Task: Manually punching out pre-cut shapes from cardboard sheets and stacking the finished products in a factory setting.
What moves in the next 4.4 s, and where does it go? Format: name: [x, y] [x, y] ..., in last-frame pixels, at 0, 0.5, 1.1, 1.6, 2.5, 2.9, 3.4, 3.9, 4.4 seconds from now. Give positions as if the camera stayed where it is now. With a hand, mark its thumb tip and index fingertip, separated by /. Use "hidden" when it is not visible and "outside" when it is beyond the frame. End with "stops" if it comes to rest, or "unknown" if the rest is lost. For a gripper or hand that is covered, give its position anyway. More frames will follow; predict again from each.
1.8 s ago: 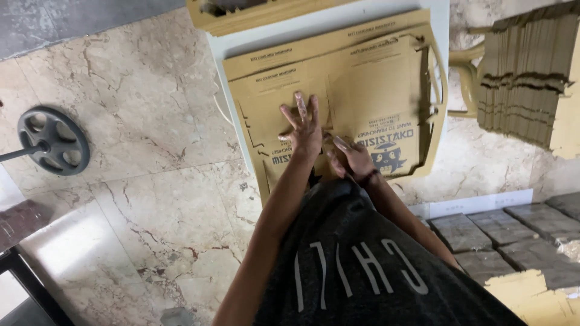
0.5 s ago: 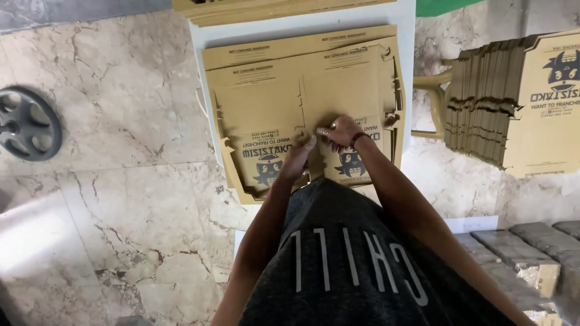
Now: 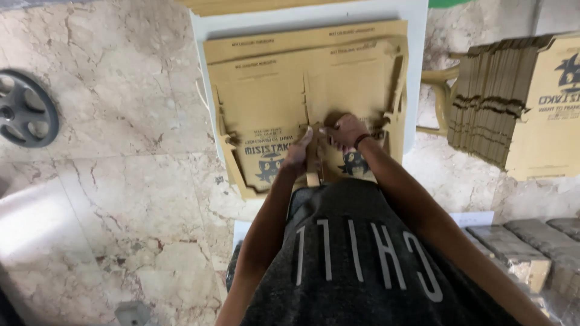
pre-cut printed cardboard sheet: [306, 116] [308, 115] [306, 111] [304, 104] [304, 117] [307, 126] [277, 151] [295, 144] [300, 149]
left hand: [318, 130]/[318, 137] [313, 124]/[319, 128] [304, 116]/[314, 121] [328, 100]/[340, 116] [298, 136]/[291, 139] [253, 82]/[250, 59] [217, 168]/[218, 155] [314, 216]/[326, 205] [229, 196]/[213, 193]
right hand: [325, 129]/[334, 144] [308, 122]/[333, 137] [315, 118]/[325, 138] [324, 104]/[313, 104] [385, 193]/[375, 197] [301, 180]/[300, 184] [319, 194]/[324, 196] [438, 177]/[435, 167] [370, 196]/[373, 191]

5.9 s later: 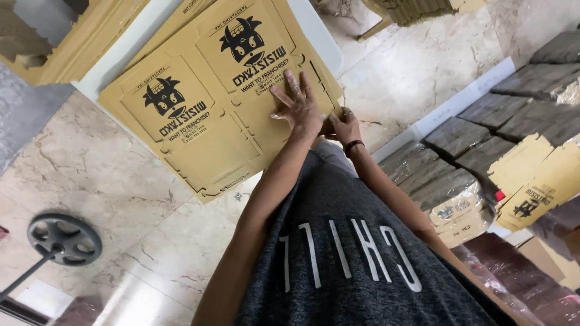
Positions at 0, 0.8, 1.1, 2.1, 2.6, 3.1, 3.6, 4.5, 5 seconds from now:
pre-cut printed cardboard sheet: [222, 98] [223, 95] [226, 95] [223, 89] [216, 95] [221, 101] [226, 102] [226, 110] [229, 111]
left hand: [322, 117]/[300, 74] [319, 110]/[299, 73] [329, 108]/[300, 72] [319, 121]/[300, 72] [303, 120]/[303, 85] [288, 133]/[311, 125] [281, 142]/[310, 123] [279, 146]/[302, 118] [270, 134]/[299, 115]
right hand: [331, 112]/[339, 109] [334, 105]/[339, 107] [325, 101]/[335, 116] [321, 117]/[344, 127] [334, 109]/[327, 128] [297, 132]/[300, 145] [291, 139]/[290, 150] [270, 156]/[268, 168] [276, 145]/[276, 155]

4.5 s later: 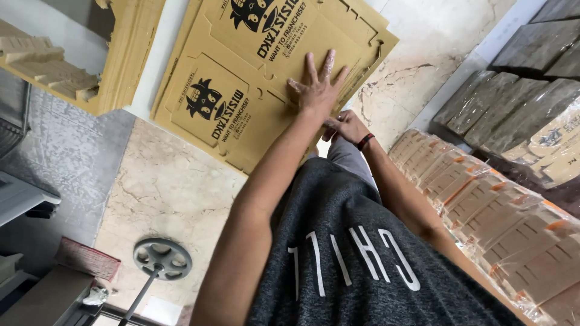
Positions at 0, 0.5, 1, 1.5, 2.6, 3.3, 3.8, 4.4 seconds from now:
pre-cut printed cardboard sheet: [265, 83] [268, 85] [267, 85] [270, 72] [261, 66] [258, 69] [256, 73] [241, 87]
printed cardboard box blank: hidden hidden hidden hidden hidden [307, 6] [298, 14] [306, 20]
left hand: [329, 108]/[347, 67] [316, 97]/[343, 65] [320, 99]/[345, 62] [311, 94]/[343, 67] [328, 73]/[340, 65] outside/[317, 17] [305, 15]/[323, 29] [284, 46]/[303, 57]
right hand: [322, 121]/[324, 135] [325, 108]/[328, 120] [322, 108]/[322, 122] [359, 66]/[355, 79] [361, 23]/[365, 20] outside/[407, 7] [366, 35]/[367, 50] [373, 26]/[375, 35]

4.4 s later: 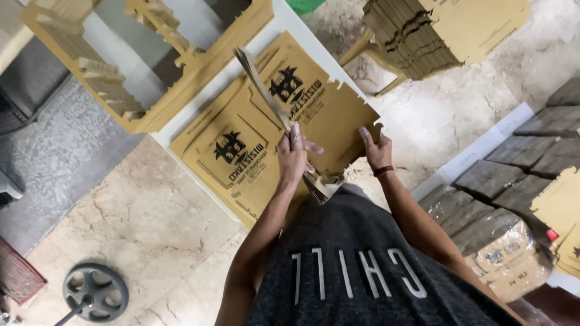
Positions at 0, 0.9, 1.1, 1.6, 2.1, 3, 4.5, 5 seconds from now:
pre-cut printed cardboard sheet: [254, 145] [275, 133] stops
printed cardboard box blank: [315, 113] [523, 67] outside outside outside [440, 0] [440, 0] hidden
left hand: [296, 129]/[307, 140] [356, 88]/[354, 98] [361, 115]/[348, 105] [371, 154]/[359, 129] [376, 137]/[365, 125] [360, 152]/[356, 136] [382, 225]/[401, 206] [324, 244]/[321, 218]
right hand: [362, 131]/[363, 137] [569, 48]/[571, 56] outside outside/[525, 4] [513, 5]/[511, 20] [525, 16]/[541, 17] outside outside

